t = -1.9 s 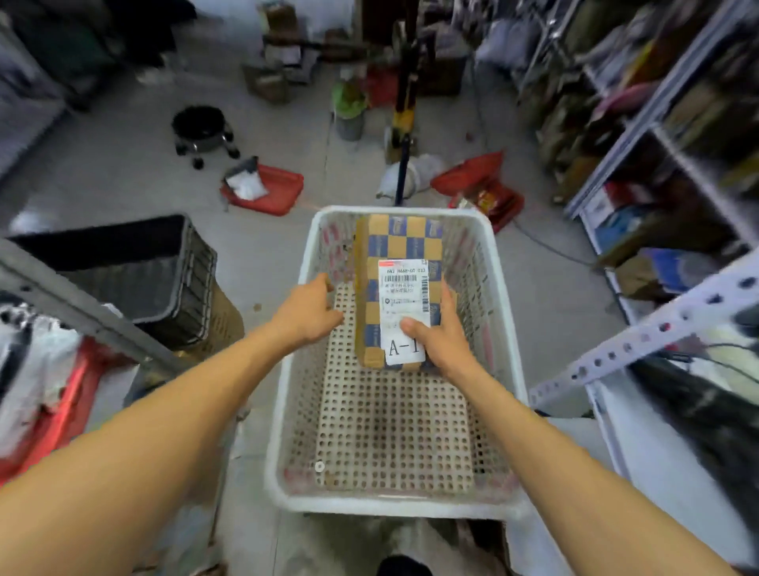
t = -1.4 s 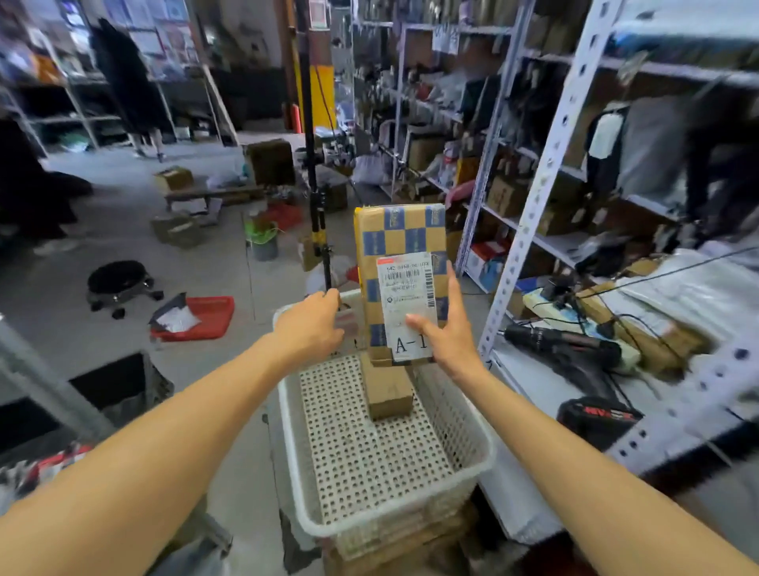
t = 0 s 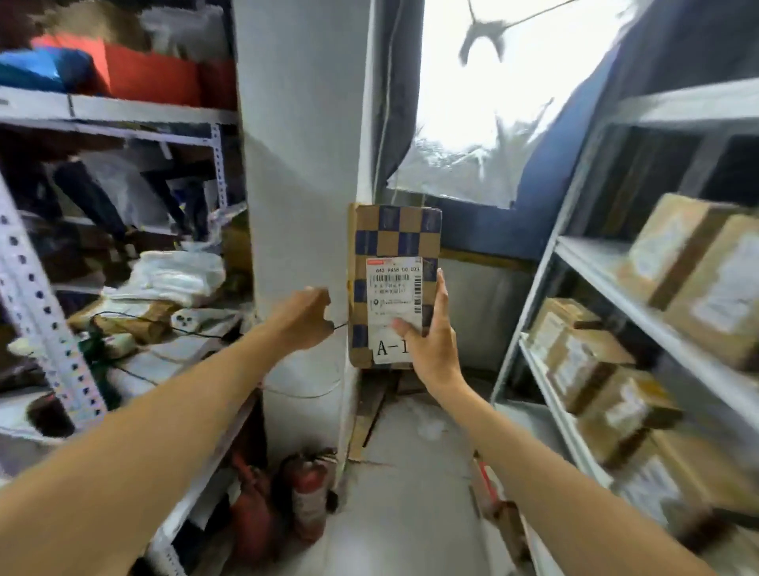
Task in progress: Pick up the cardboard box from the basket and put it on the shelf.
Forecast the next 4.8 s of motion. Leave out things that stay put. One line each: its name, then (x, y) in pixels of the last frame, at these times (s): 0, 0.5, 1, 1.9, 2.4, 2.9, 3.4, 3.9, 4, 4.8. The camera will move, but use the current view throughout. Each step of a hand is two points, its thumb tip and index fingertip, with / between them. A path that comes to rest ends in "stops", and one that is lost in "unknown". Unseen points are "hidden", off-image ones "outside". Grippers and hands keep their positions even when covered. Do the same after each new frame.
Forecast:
blue checkered cardboard box: (395, 285) (544, 289) (544, 247) (587, 201) (616, 215) (618, 216) (618, 214) (617, 213) (617, 213) hidden
left hand: (328, 321)/(327, 301) (469, 306)/(475, 286) (469, 267)/(481, 254) (543, 225)/(553, 215) (566, 234)/(578, 225) (557, 234)/(569, 224) (548, 232)/(560, 223) (522, 236)/(529, 228) (499, 239)/(505, 232) (210, 355)/(202, 351)
right hand: (395, 319)/(440, 270) (533, 320)/(595, 293) (533, 272)/(590, 251) (577, 224)/(623, 209) (600, 233)/(644, 229) (602, 247)/(645, 233) (583, 254)/(635, 243) (544, 247)/(559, 232) (519, 252)/(528, 239) (260, 334)/(263, 326)

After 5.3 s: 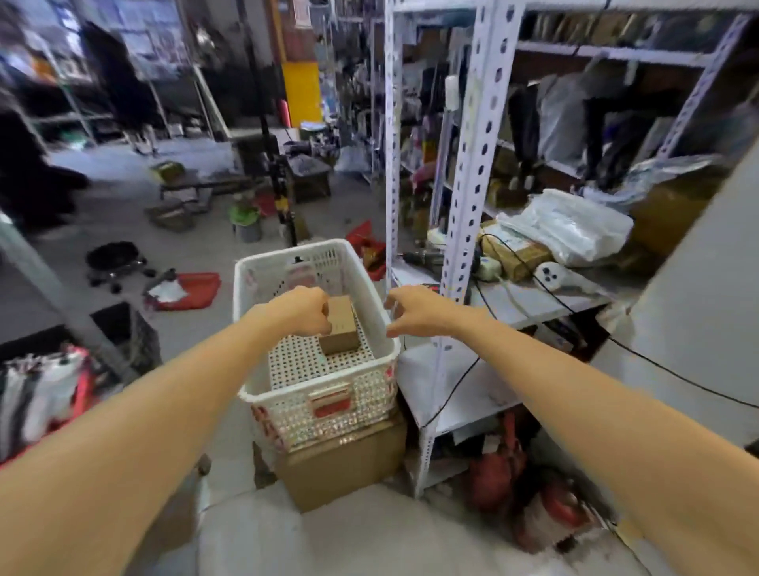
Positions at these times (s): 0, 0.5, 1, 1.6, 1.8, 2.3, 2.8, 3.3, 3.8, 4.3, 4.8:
plain brown A-1 cardboard box: (339, 324) (339, 324) (339, 324) (339, 324) (335, 315) (323, 329) (319, 344) (314, 349) (311, 326) (282, 269) (295, 280)
left hand: (329, 327)/(325, 316) (244, 324)/(235, 319) (265, 305)/(262, 298) (301, 322)/(301, 322) (300, 325)/(299, 324) (291, 328)/(290, 328) (295, 335)/(301, 328) (300, 331)/(298, 319) (302, 313)/(289, 297) (270, 268)/(253, 237) (274, 285)/(257, 233)
right hand: (383, 330)/(387, 309) (309, 322)/(318, 310) (308, 296)/(315, 295) (320, 324)/(333, 311) (314, 325)/(330, 303) (314, 326)/(334, 314) (304, 322)/(341, 327) (315, 327)/(323, 332) (315, 302)/(324, 306) (278, 267)/(296, 241) (286, 290)/(314, 245)

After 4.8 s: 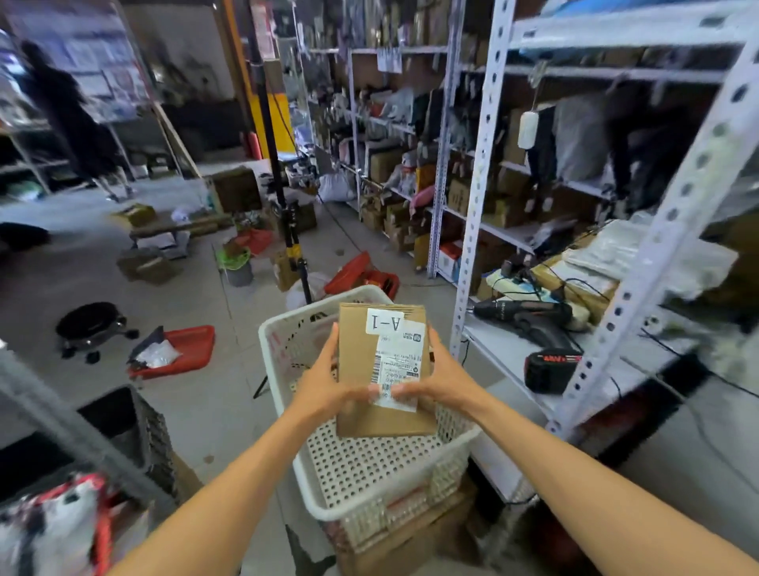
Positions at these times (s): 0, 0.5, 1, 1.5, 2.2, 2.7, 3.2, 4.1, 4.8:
plain brown A-1 cardboard box: (384, 369) (505, 440) outside outside hidden hidden hidden hidden hidden
left hand: (383, 392)/(338, 321) (536, 506)/(454, 383) outside outside unknown
right hand: (394, 394)/(412, 327) (545, 507)/(563, 380) outside unknown

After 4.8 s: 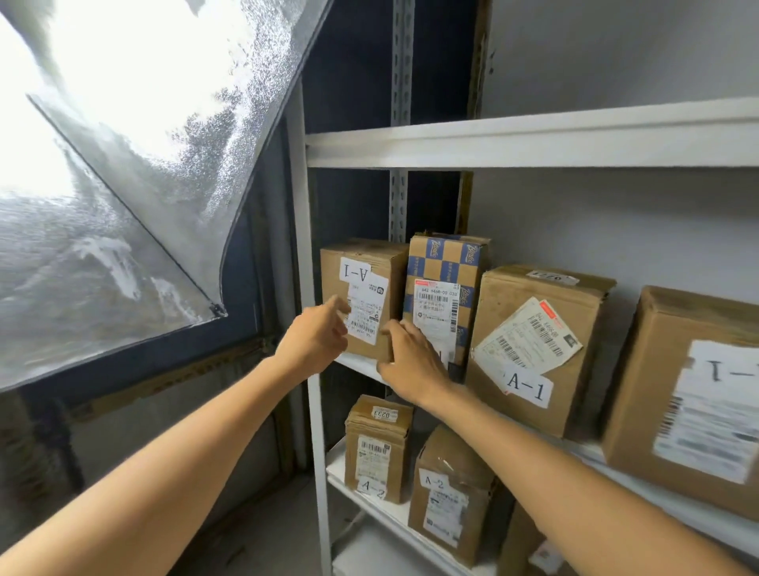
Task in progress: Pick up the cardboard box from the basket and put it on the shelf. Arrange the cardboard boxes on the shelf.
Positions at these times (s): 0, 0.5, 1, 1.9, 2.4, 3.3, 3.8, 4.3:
left hand: (343, 340)/(348, 307) (449, 461)/(445, 424) outside/(598, 533) unknown
right hand: (377, 358)/(380, 324) (476, 471)/(476, 425) outside/(693, 550) unknown

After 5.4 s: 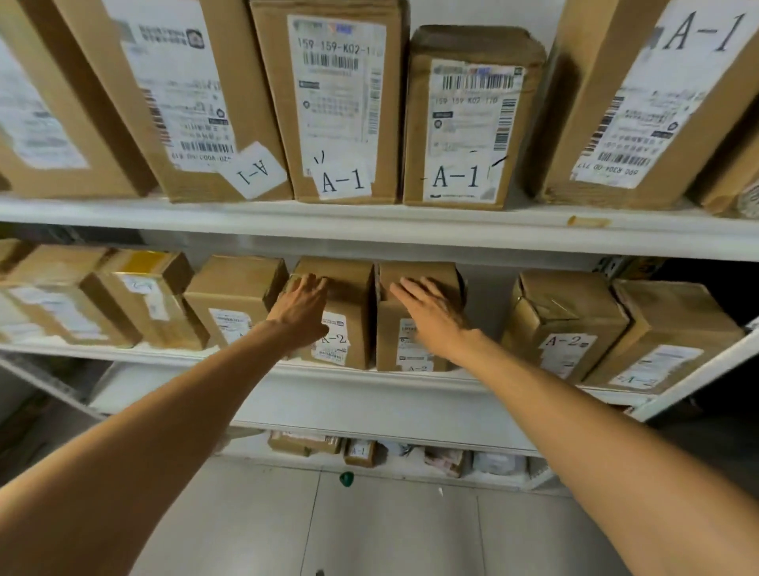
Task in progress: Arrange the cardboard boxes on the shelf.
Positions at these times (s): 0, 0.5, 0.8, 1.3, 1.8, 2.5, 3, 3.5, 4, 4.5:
small A-2 box with yellow tape: (154, 298) (154, 298) (154, 298) (154, 298) (154, 298) (164, 301) (196, 308) (233, 311) stops
small brown A-2 cardboard box: (235, 299) (235, 299) (235, 299) (235, 299) (235, 299) (262, 308) (276, 310) (314, 315) stops
small brown A-2 cardboard box: (331, 314) (347, 314) (379, 315) (386, 319) stops
small A-2 box with torn top: (417, 317) (430, 322) (466, 325) (474, 327) stops
left hand: (326, 324)/(330, 275) (339, 317)/(370, 274) (366, 323)/(410, 277) (366, 337)/(382, 280) (196, 360)/(197, 321) (149, 295)/(162, 248) (189, 293)/(199, 262) (233, 295)/(241, 264) (165, 312)/(178, 268) outside
right hand: (421, 321)/(391, 275) (434, 315)/(409, 281) (475, 326)/(444, 285) (415, 333)/(408, 284) (263, 342)/(253, 316) (231, 312)/(210, 260) (256, 311)/(229, 264) (296, 318)/(273, 267) (193, 323)/(191, 279) (53, 328)/(69, 288)

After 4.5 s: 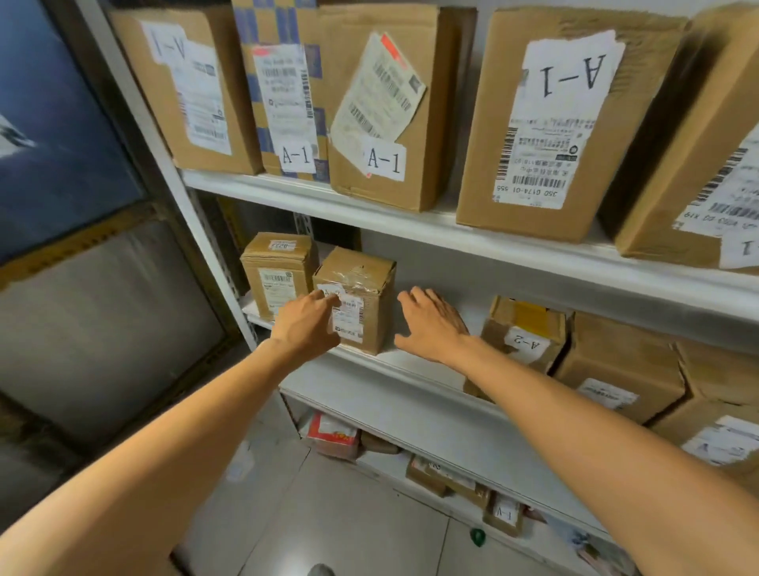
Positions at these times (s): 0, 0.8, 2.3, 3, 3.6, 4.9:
small A-2 box with top sticker: (279, 276) (279, 274) (343, 294) (347, 298) (355, 300) hidden
small A-2 box with clear tape: (355, 300) (356, 299) (407, 314) (415, 320) (436, 330) (436, 330)
left hand: (339, 330)/(341, 294) (271, 282)/(284, 237) (345, 297)/(366, 264) (356, 303)/(376, 272) (409, 321)/(421, 297) outside
right hand: (392, 336)/(401, 300) (348, 297)/(337, 251) (425, 327)/(400, 271) (423, 336)/(413, 277) (467, 358)/(464, 324) outside

